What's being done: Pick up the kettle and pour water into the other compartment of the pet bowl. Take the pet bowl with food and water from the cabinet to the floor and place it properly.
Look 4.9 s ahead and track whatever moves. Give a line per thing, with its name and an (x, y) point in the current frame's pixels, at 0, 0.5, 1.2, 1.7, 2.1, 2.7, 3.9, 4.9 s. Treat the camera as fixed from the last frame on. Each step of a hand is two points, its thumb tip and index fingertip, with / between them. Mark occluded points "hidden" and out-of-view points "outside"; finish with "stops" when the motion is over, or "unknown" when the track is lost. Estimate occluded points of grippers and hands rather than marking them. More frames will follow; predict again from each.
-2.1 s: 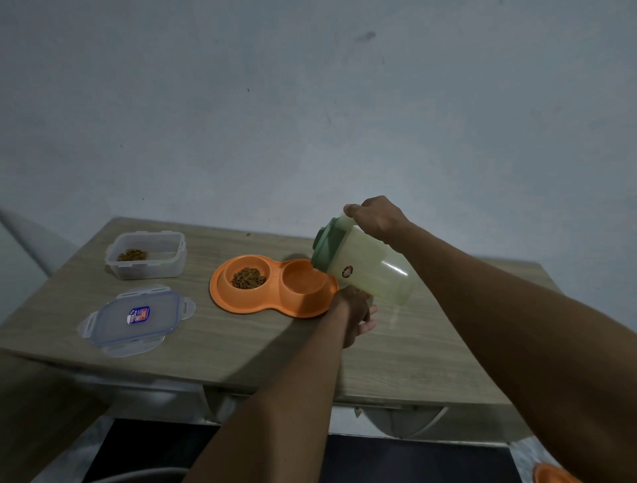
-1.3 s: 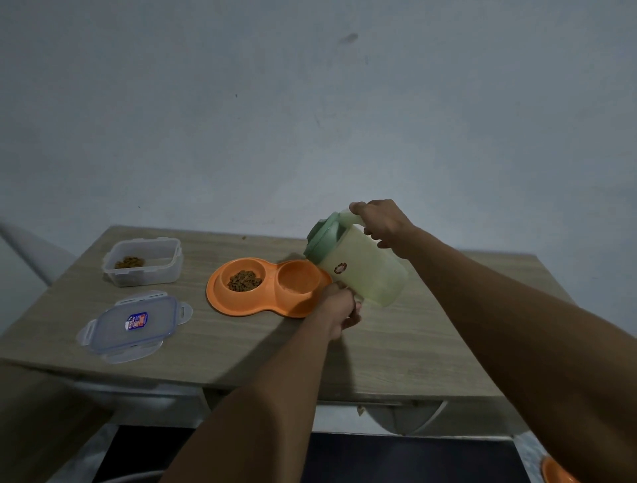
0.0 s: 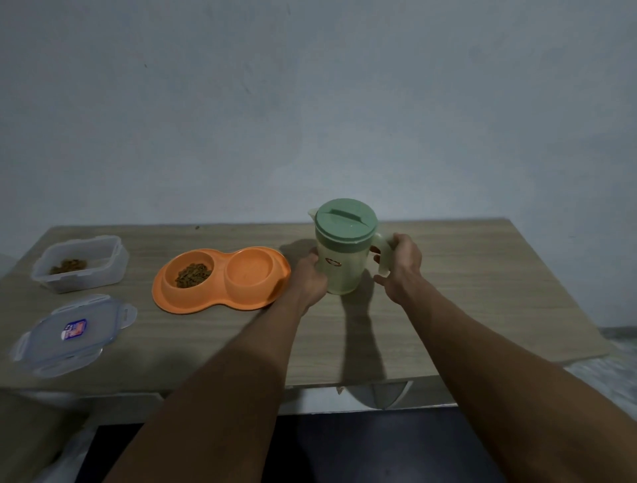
orange double pet bowl: (221, 280) (221, 280) (217, 280) (222, 280) (221, 283) (243, 314) outside outside
left hand: (324, 275)/(329, 261) (275, 283)/(272, 259) (151, 270)/(146, 263) (170, 269)/(159, 282) (167, 274)/(159, 287) (177, 311)/(160, 325) outside outside
right hand: (392, 237)/(378, 242) (362, 290)/(354, 293) (261, 257)/(275, 265) (268, 269)/(284, 273) (266, 272)/(283, 278) (297, 295)/(314, 296) outside outside

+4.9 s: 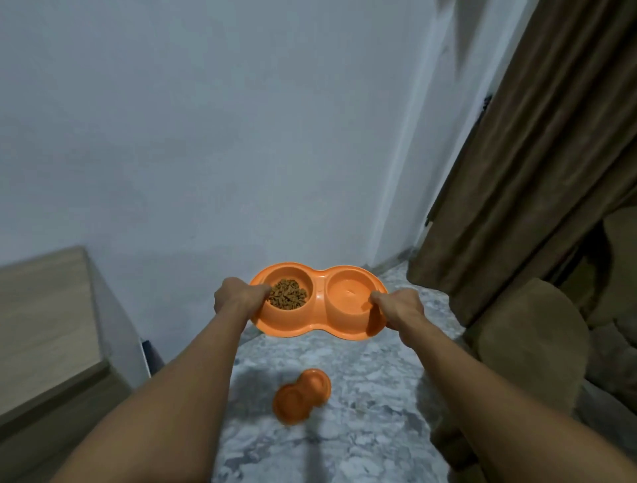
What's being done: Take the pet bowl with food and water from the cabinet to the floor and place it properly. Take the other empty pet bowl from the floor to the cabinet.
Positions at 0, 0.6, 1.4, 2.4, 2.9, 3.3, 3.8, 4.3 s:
orange double pet bowl: (320, 302) (288, 291) (276, 349) (269, 363) (266, 357) stops
orange double pet bowl: (303, 396) (303, 396) (303, 396) (303, 396) (303, 396) (302, 393) (301, 388) (304, 357)
left hand: (270, 288)/(256, 299) (273, 270)/(271, 283) (261, 345)/(262, 356) (259, 367)/(259, 374) (268, 371)/(263, 384) (289, 397)/(277, 411) (285, 401)/(279, 409) (285, 366)/(279, 377)
right hand: (369, 295)/(378, 304) (328, 253)/(333, 253) (302, 323)/(305, 322) (292, 346)/(297, 345) (298, 348)/(306, 346) (317, 372)/(325, 369) (320, 374)/(325, 370) (326, 342)/(331, 338)

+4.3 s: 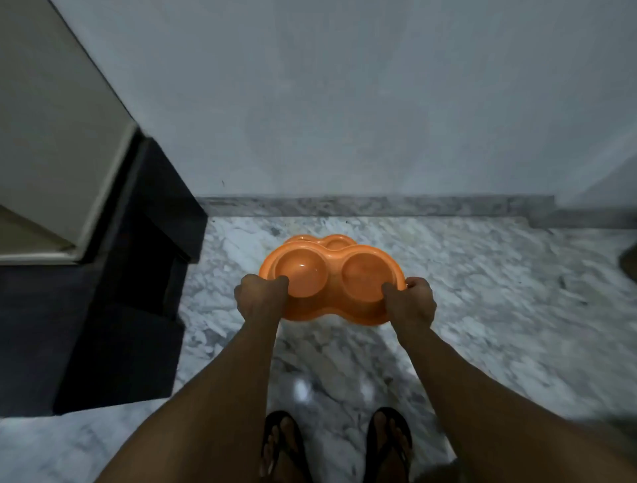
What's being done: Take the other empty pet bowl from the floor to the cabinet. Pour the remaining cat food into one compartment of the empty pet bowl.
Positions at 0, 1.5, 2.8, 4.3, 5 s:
orange double pet bowl: (333, 283) hidden hidden outside outside

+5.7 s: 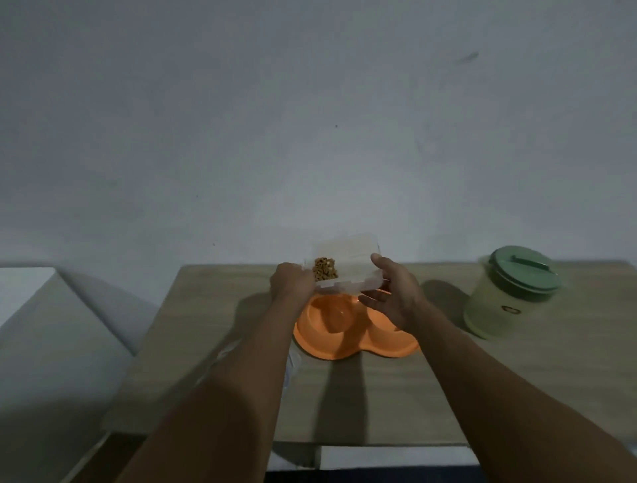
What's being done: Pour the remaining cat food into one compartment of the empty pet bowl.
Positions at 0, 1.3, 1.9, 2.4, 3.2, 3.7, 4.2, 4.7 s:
clear plastic food container: (342, 265) (363, 283) (363, 279) (364, 278) (366, 278) (369, 279) (369, 279) (379, 283)
left hand: (307, 279)/(311, 283) (320, 330)/(310, 329) (310, 337)/(308, 333) (310, 337)/(306, 331) (309, 336)/(305, 330) (308, 337)/(307, 331) (308, 338)/(305, 328) (305, 327)/(305, 329)
right hand: (368, 260)/(365, 268) (365, 278)/(381, 273) (360, 272)/(379, 268) (360, 271)/(385, 264) (362, 272)/(391, 262) (366, 274)/(391, 264) (363, 275)/(392, 263) (394, 270)/(400, 287)

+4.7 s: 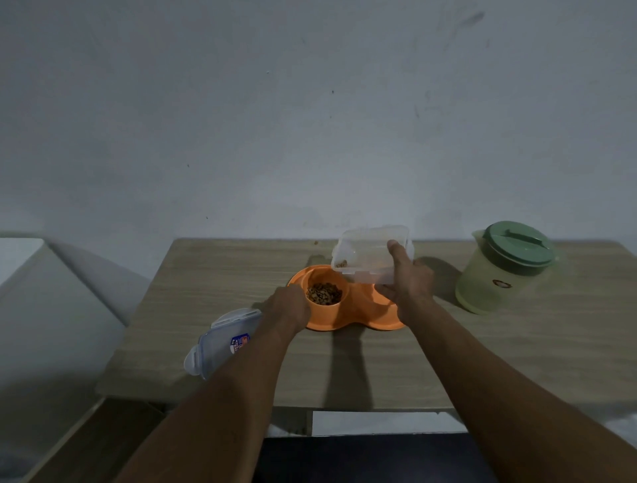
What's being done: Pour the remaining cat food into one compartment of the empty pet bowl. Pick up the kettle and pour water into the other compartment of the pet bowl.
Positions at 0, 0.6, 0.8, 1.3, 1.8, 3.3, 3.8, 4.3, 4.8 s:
pale green pitcher with green lid: (504, 267) (504, 267) (504, 267) (504, 267) (504, 267) (471, 271) (460, 262) (424, 254) (430, 269)
clear plastic food container: (372, 254) (329, 260) (307, 255) (242, 265) (233, 280) (207, 278) stops
left hand: (298, 298)/(298, 301) (287, 258)/(291, 266) (266, 260)/(265, 264) (197, 271)/(193, 275) (185, 290)/(180, 294) (485, 262)/(478, 254) (480, 260)/(474, 250) (439, 295)/(440, 278) (449, 320)/(448, 297)
right hand: (388, 242)/(393, 260) (353, 242)/(343, 270) (328, 244)/(326, 263) (262, 266)/(251, 270) (247, 282)/(247, 280) (588, 257)/(575, 271) (570, 231)/(541, 246) (503, 191)/(486, 223) (477, 200)/(471, 233)

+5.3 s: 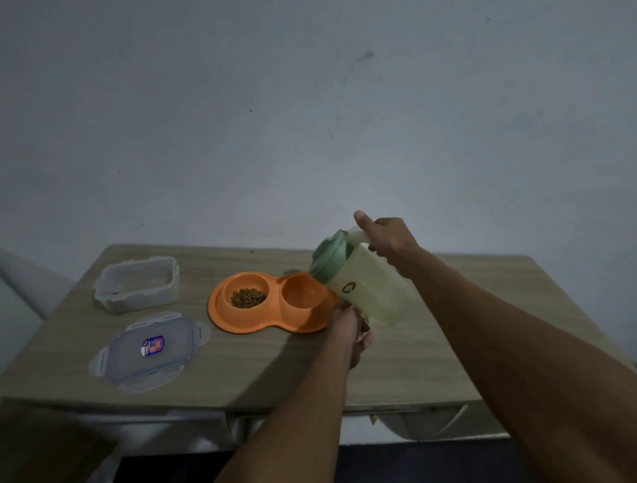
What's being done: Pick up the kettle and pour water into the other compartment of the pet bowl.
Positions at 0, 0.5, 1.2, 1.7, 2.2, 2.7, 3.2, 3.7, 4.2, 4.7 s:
pale green pitcher with green lid: (360, 279) (360, 271) (357, 270) (357, 270) (361, 268) (362, 267) stops
left hand: (361, 324)/(362, 299) (363, 316)/(366, 298) (363, 321)/(369, 301) (365, 320)/(367, 298) (369, 316)/(374, 297) (369, 316)/(374, 296) (371, 315)/(377, 297) stops
right hand: (359, 210)/(365, 237) (348, 205)/(359, 229) (332, 208)/(356, 228) (327, 209)/(351, 224) (329, 207)/(354, 223) (330, 207)/(357, 229) (330, 205)/(355, 218) (329, 207)/(354, 219) (329, 207)/(356, 219) (326, 205)/(352, 217)

